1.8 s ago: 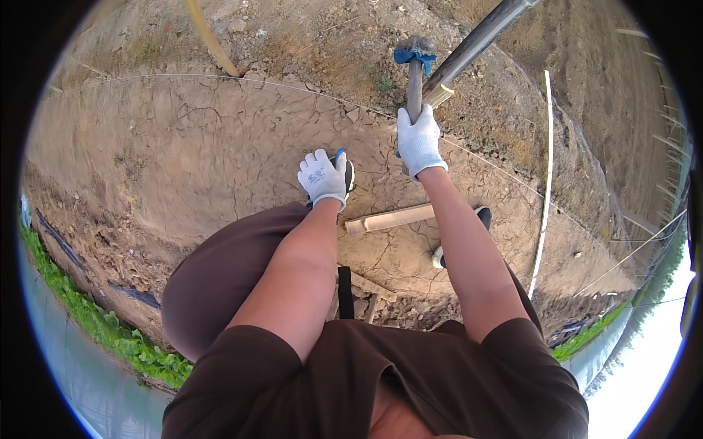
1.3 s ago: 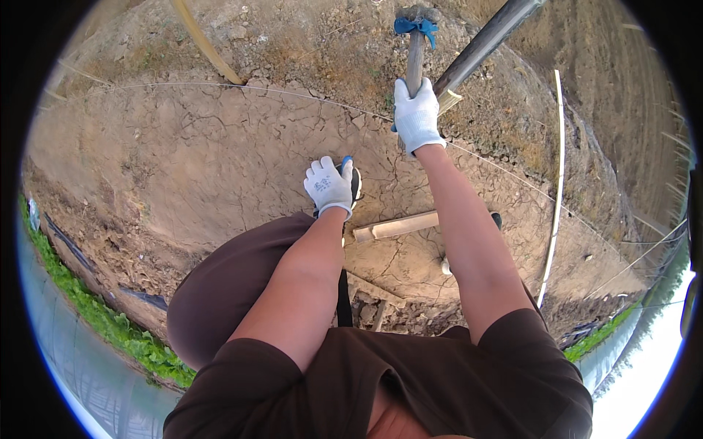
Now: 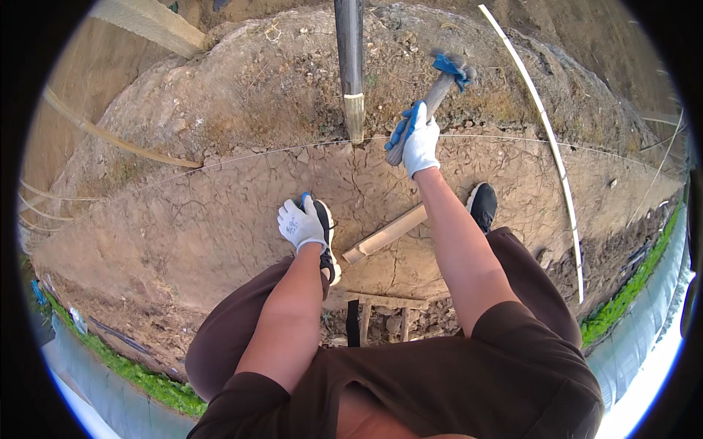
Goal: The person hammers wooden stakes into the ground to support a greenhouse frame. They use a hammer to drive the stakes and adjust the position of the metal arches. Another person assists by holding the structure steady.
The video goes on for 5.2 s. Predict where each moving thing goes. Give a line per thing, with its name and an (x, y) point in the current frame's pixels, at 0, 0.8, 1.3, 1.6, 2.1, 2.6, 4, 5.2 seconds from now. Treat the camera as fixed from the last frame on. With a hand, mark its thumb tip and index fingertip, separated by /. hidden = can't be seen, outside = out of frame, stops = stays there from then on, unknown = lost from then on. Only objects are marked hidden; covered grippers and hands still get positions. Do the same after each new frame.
hammer with blue wrapping: (435, 97) (465, 127) (491, 160) (491, 164) (469, 159) (429, 115) (461, 134) (493, 149)
dark gray metal arch pole: (349, 46) (355, 41) (338, 28) (343, 34) (347, 48) (345, 43) (340, 33) (338, 44)
left hand: (309, 196)/(295, 204) (334, 78)/(316, 66) (328, 57)/(331, 64) (317, 64)/(328, 63) (316, 59)/(343, 58) (315, 61)/(339, 63) (315, 62)/(328, 58) (311, 62)/(331, 63)
right hand: (414, 106)/(401, 120) (442, 147)/(440, 158) (476, 174)/(471, 182) (473, 174)/(470, 180) (444, 179)/(444, 186) (383, 156)/(387, 167) (424, 162)/(428, 172) (363, 124)/(362, 122)

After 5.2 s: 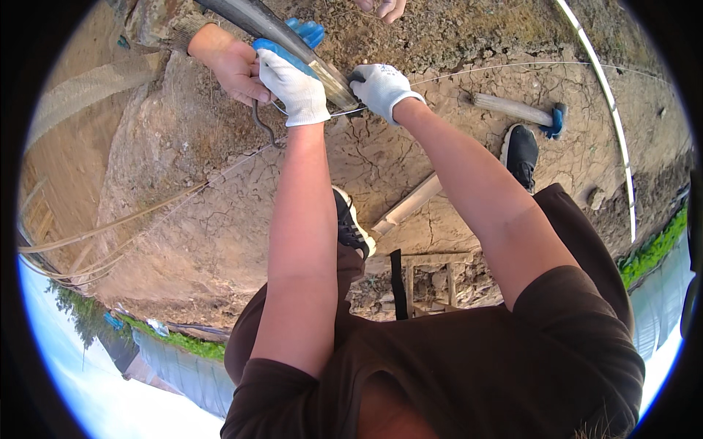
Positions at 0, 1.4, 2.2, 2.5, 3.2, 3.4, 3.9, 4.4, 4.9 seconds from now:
dark gray metal arch pole: (264, 24) (287, 27) (345, 28) (308, 31) (296, 30) (317, 36) (349, 30) (333, 37) (320, 34)
short flat piece of wood: hidden hidden (378, 50) (354, 71) (413, 41) (430, 34) (470, 21) stops
left hand: (255, 49)/(284, 34) (256, 43)/(294, 32) (274, 33)/(296, 31) (276, 33)/(300, 40) (286, 29)/(298, 27) (306, 28)/(310, 30) (330, 13)/(333, 16) (292, 18)/(301, 18) (307, 32)/(315, 22)
right hand: (355, 83)/(356, 78) (354, 53)/(355, 49) (383, 37)/(387, 31) (367, 52)/(371, 45) (446, 23)/(440, 31) (371, 78)/(368, 68) (372, 86)/(386, 77) (358, 73)/(357, 68) (474, 40)/(480, 34)

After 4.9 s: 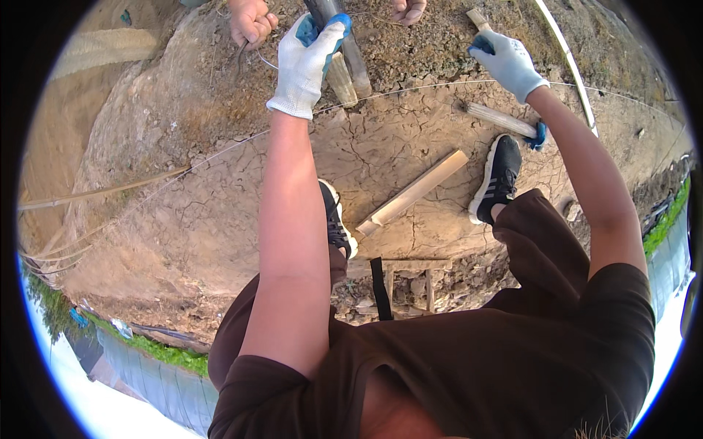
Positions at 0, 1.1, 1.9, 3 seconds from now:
dark gray metal arch pole: (335, 27) (323, 18) outside outside
left hand: (331, 19)/(337, 13) (314, 21)/(341, 16) (362, 45)/(346, 43) (60, 114)/(68, 76)
right hand: (476, 53)/(482, 49) (500, 92)/(492, 68) (462, 83)/(462, 80) (333, 47)/(358, 29)

